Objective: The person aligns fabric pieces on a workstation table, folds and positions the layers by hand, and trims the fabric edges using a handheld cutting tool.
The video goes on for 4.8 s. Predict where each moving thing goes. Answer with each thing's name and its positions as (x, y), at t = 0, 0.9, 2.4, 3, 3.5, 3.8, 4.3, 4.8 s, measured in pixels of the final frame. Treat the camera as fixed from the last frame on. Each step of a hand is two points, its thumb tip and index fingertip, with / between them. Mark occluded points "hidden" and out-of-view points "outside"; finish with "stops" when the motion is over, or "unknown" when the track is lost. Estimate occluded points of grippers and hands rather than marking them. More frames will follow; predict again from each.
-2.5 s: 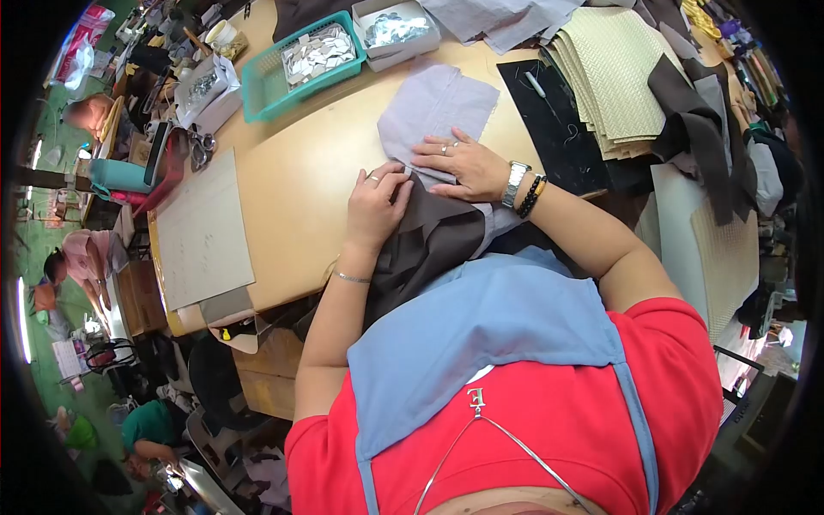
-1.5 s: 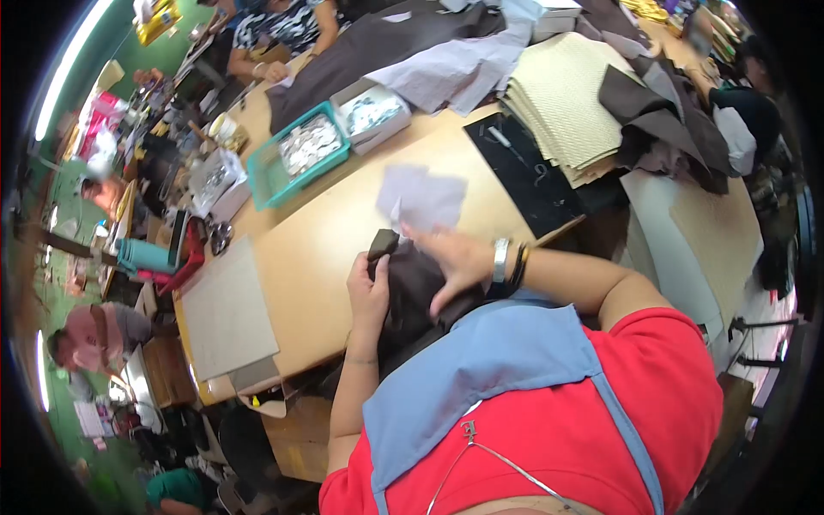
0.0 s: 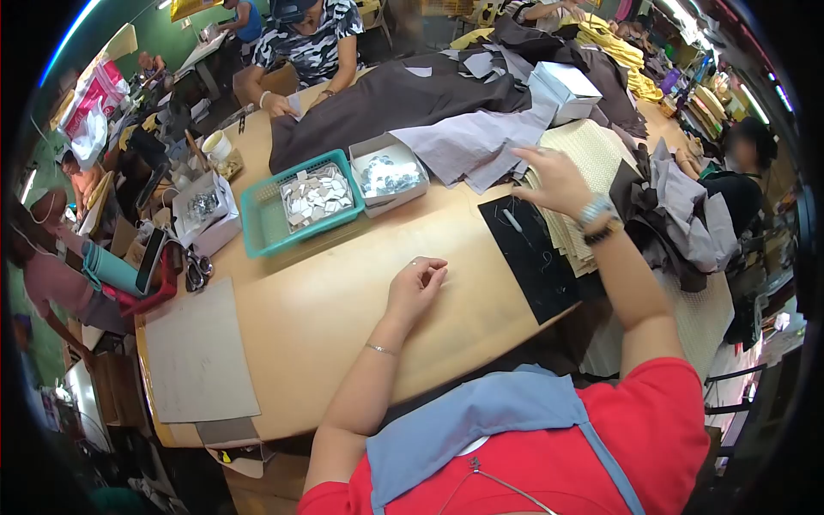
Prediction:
bundle of brown and lavender fabric: (438, 113) (418, 112) (399, 190) (390, 230) (194, 334) (229, 390) (237, 411) (237, 411)
lavender and brown sewn fabric piece: hidden hidden hidden hidden hidden (208, 342) (216, 330) (261, 326)
left hand: (442, 272)/(442, 267) (415, 259)/(431, 239) (364, 256)/(418, 248) (374, 268)/(384, 266) (167, 386)/(163, 370) (190, 367)/(160, 345) (202, 336)/(170, 316) (273, 263)/(255, 247)
right hand: (518, 191)/(517, 148) (493, 134)/(470, 106) (450, 229)/(426, 208) (522, 260)/(517, 234) (514, 251)/(520, 230) (514, 250)/(517, 232) (513, 250)/(516, 234) (517, 245)/(520, 228)

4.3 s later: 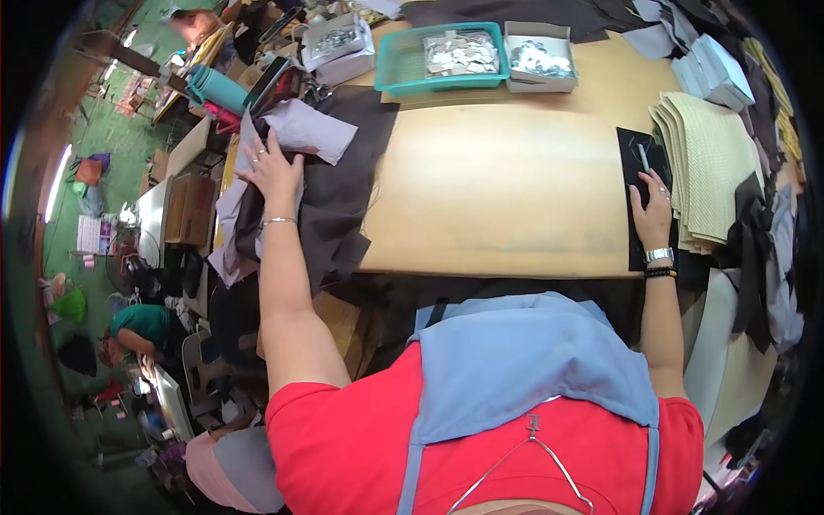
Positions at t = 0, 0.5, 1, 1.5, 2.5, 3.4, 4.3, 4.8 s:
lavender and brown sewn fabric piece: (315, 152) (370, 139) (394, 181) (438, 204) (453, 207) (570, 146) (428, 288) (340, 366)
grey-handled pointed cutting tool: (644, 158) (644, 158) (637, 161) (603, 201) (580, 206) (722, 137) outside outside
left hand: (299, 156)/(271, 130) (408, 79)/(393, 63) (461, 195)/(432, 146) (505, 182)/(507, 171) (523, 195)/(542, 183) (525, 59)/(526, 29) unknown
right hand: (635, 188)/(643, 175) (640, 185)/(648, 171) (647, 183)/(650, 183) (579, 199)/(576, 172) (548, 192)/(554, 184) (687, 66)/(686, 65) unknown

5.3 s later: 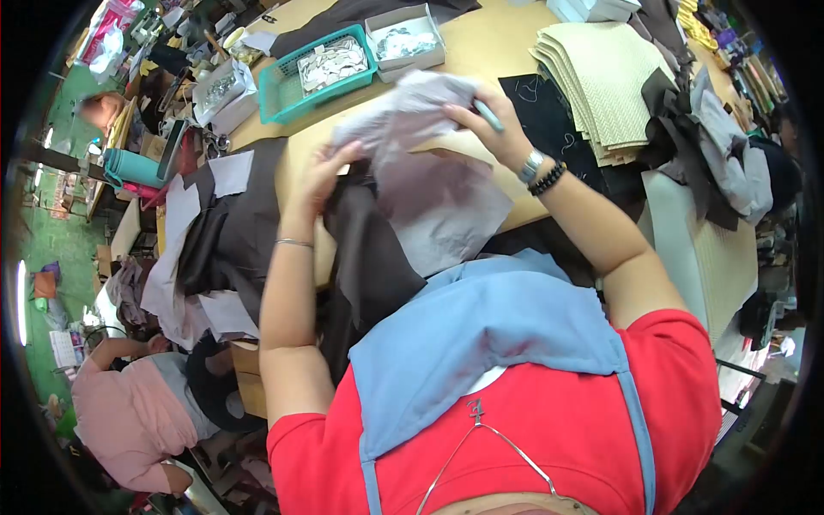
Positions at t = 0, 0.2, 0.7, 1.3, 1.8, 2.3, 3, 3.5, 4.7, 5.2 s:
lavender and brown sewn fabric piece: (406, 200) (423, 206) (430, 191) (426, 199) (429, 198) (421, 198) stops
grey-handled pointed cutting tool: (487, 115) (515, 135) (525, 88) (481, 145) (486, 138) (470, 202) (454, 162) (453, 171) (449, 162) (453, 156)
left hand: (359, 145)/(359, 136) (413, 167)/(411, 156) (402, 153)/(388, 151) (383, 167)/(377, 174) (419, 191)/(400, 168) (427, 202)/(396, 168) (440, 203)/(404, 162) stops
right hand: (445, 108)/(447, 100) (481, 123)/(479, 112) (495, 82)/(501, 69) (462, 150)/(468, 141) (467, 149)/(475, 129) (456, 223)/(453, 195) (432, 175)/(424, 167) (432, 186)/(428, 179) (431, 179)/(430, 171) (438, 167)/(438, 158)

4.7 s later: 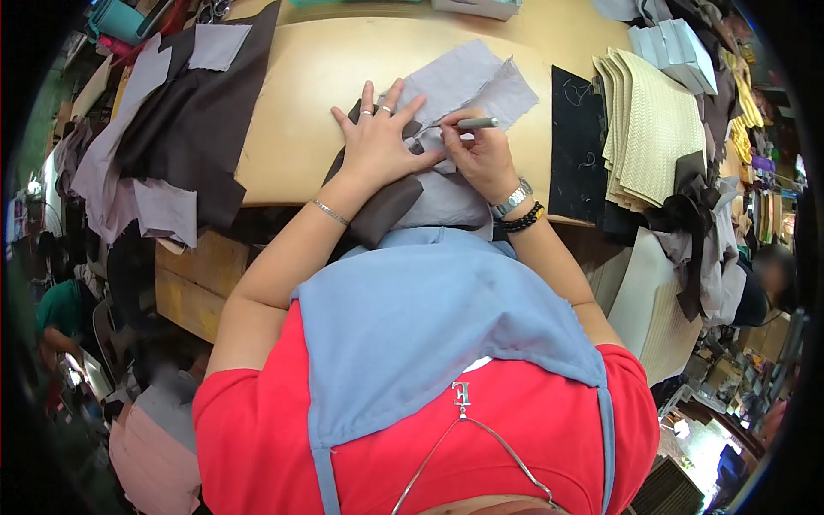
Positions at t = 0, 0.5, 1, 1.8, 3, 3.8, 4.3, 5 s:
grey-handled pointed cutting tool: (472, 124) (479, 118) (506, 117) (484, 124) (513, 110) (507, 114) (510, 113) (518, 101)
right hand: (444, 132)/(447, 123) (456, 122)/(462, 113) (473, 117)/(475, 112) (455, 128)/(458, 120) (480, 112)/(482, 107) (473, 118)/(476, 112) (474, 117)/(477, 112) (491, 102)/(496, 98)

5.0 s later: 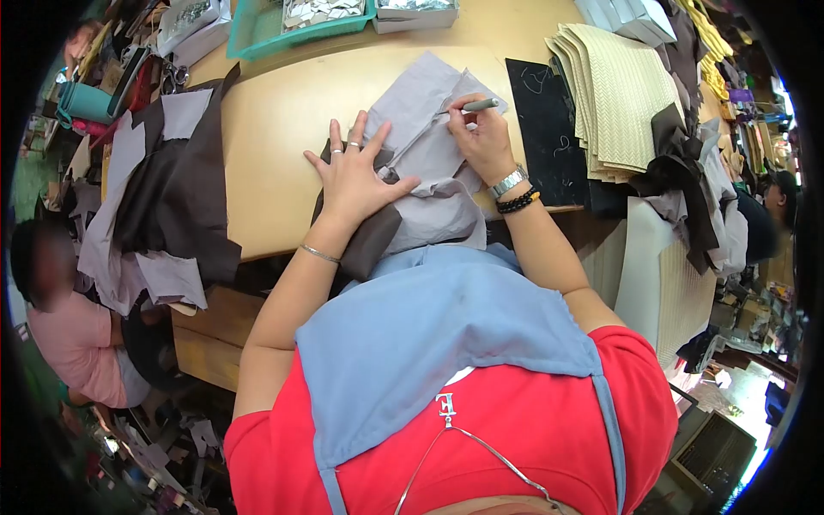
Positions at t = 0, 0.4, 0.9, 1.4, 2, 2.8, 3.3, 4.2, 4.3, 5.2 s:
grey-handled pointed cutting tool: (475, 106) (509, 94) (486, 101) (507, 72) (537, 80) (541, 86) stops
left hand: (413, 185)/(386, 128) (415, 187)/(389, 128) (415, 186)/(387, 128) (415, 186)/(386, 129) (402, 118)/(400, 92) unknown
right hand: (450, 113)/(454, 108) (483, 95)/(487, 92) (464, 104)/(468, 99) (487, 74)/(490, 68) (527, 102)/(534, 93) (462, 122)/(455, 98) (461, 122)/(457, 102) (455, 130)/(445, 108) stops

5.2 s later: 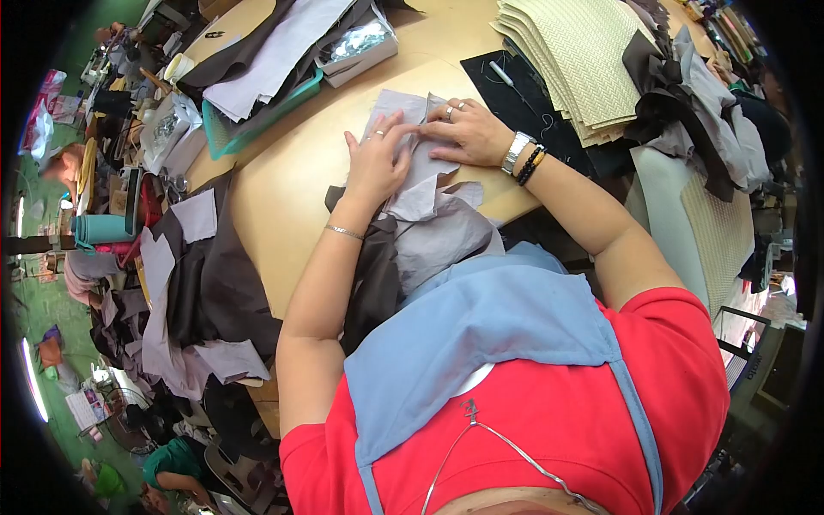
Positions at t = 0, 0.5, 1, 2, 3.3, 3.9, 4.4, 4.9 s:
left hand: (405, 149)/(413, 125) (413, 153)/(415, 128) (422, 157)/(419, 124) (409, 193)/(402, 171) (395, 222)/(385, 212) stops
right hand: (433, 154)/(423, 131) (432, 145)/(430, 110) (432, 137)/(433, 98) (433, 150)/(419, 133) (429, 181)/(397, 181) (435, 180)/(405, 168) (433, 161)/(417, 137) (433, 154)/(423, 122)

